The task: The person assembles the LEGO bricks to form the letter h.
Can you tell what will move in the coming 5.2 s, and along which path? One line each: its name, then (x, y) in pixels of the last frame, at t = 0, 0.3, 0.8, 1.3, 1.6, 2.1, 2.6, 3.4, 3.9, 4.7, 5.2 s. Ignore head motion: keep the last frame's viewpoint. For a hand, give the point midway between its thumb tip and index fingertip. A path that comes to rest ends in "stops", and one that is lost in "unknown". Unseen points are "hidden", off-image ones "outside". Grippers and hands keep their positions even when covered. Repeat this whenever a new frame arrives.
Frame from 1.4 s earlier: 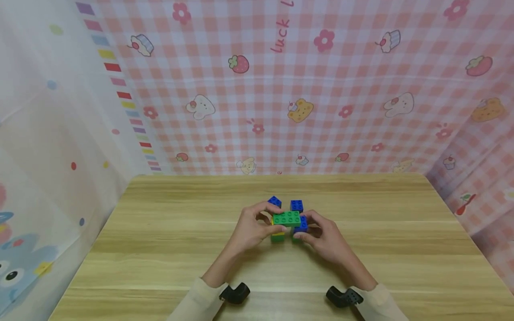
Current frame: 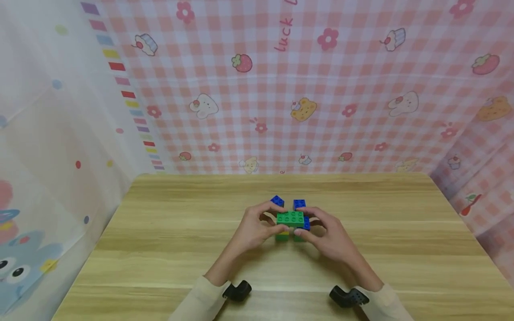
green and yellow LEGO assembly with long green top: (288, 221) (288, 221) (289, 222) (288, 222) (289, 222) (288, 223) (286, 225) (278, 229) stops
blue and green LEGO stack: (303, 229) (303, 230) (302, 231) (302, 231) (302, 231) (303, 231) (301, 233) (294, 234) (294, 233) (291, 238) (291, 238)
left hand: (286, 217) (286, 217) (286, 218) (286, 218) (286, 218) (285, 219) (283, 222) (275, 227) stops
right hand: (293, 218) (293, 216) (293, 218) (292, 218) (292, 217) (292, 219) (290, 222) (283, 226) (282, 225) (292, 217) (307, 206)

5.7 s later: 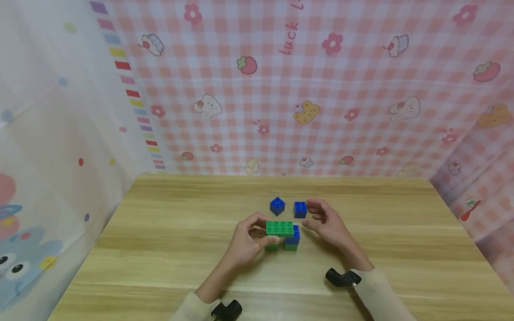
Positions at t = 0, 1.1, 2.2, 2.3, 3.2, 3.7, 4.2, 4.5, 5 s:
blue square LEGO brick: (300, 210) (300, 210) (298, 213) (297, 213) (292, 207) (282, 211) (276, 217) (274, 219) (273, 221)
right hand: (302, 208) (293, 208) (293, 212) (292, 211) (287, 203) (277, 206) (270, 215) stops

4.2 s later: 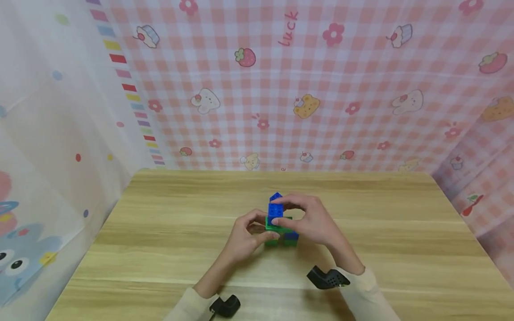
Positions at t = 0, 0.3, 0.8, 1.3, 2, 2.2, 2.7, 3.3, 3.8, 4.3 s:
green and yellow LEGO assembly with long green top: (276, 229) (275, 230) (274, 232) (274, 233) (274, 235) (274, 235) (275, 235) (281, 239) stops
blue and green LEGO stack: (292, 237) (291, 238) (291, 238) (291, 238) (295, 228) (296, 228) (297, 229) (304, 234) stops
blue square LEGO brick: (275, 213) (274, 215) (273, 217) (274, 217) (273, 218) (273, 219) (274, 219) (282, 222) stops
left hand: (274, 224) (274, 224) (273, 224) (273, 224) (273, 224) (273, 225) (273, 227) (267, 226) (266, 208) (272, 201)
right hand: (270, 211) (268, 212) (268, 214) (268, 214) (268, 216) (268, 216) (270, 219) (278, 221) stops

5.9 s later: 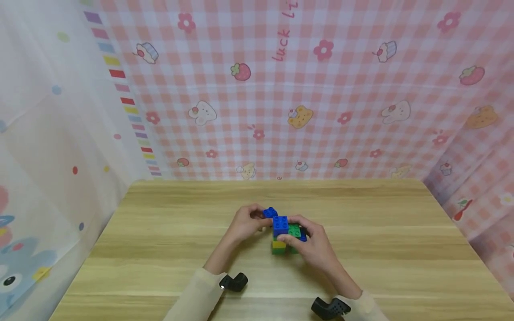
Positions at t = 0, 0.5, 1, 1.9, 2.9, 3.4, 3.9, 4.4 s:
left hand: (269, 215) (268, 215) (267, 211) (268, 203) (279, 213) stops

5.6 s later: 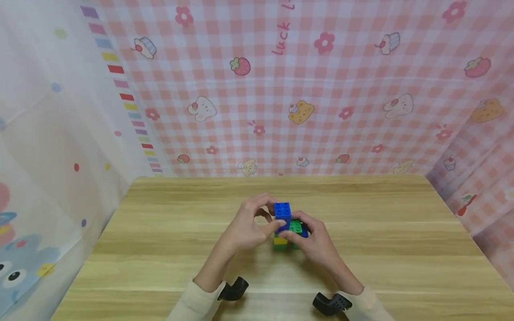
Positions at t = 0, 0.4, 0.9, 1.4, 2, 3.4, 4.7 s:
blue and green LEGO stack: (304, 235) (304, 235) (302, 238) (302, 238) (301, 237) (292, 243) (291, 242)
blue square LEGO brick: (284, 228) (283, 228) (283, 229) (282, 228) (282, 227) (273, 210) (273, 214)
blue square LEGO brick: (283, 213) (282, 213) (282, 213) (281, 213) (281, 211) (274, 194) (273, 202)
left hand: (282, 214) (283, 213) (282, 213) (279, 225) (278, 228) (269, 220) (268, 228)
right hand: (279, 222) (279, 221) (285, 224) (293, 227) (295, 228) (290, 226) (288, 226)

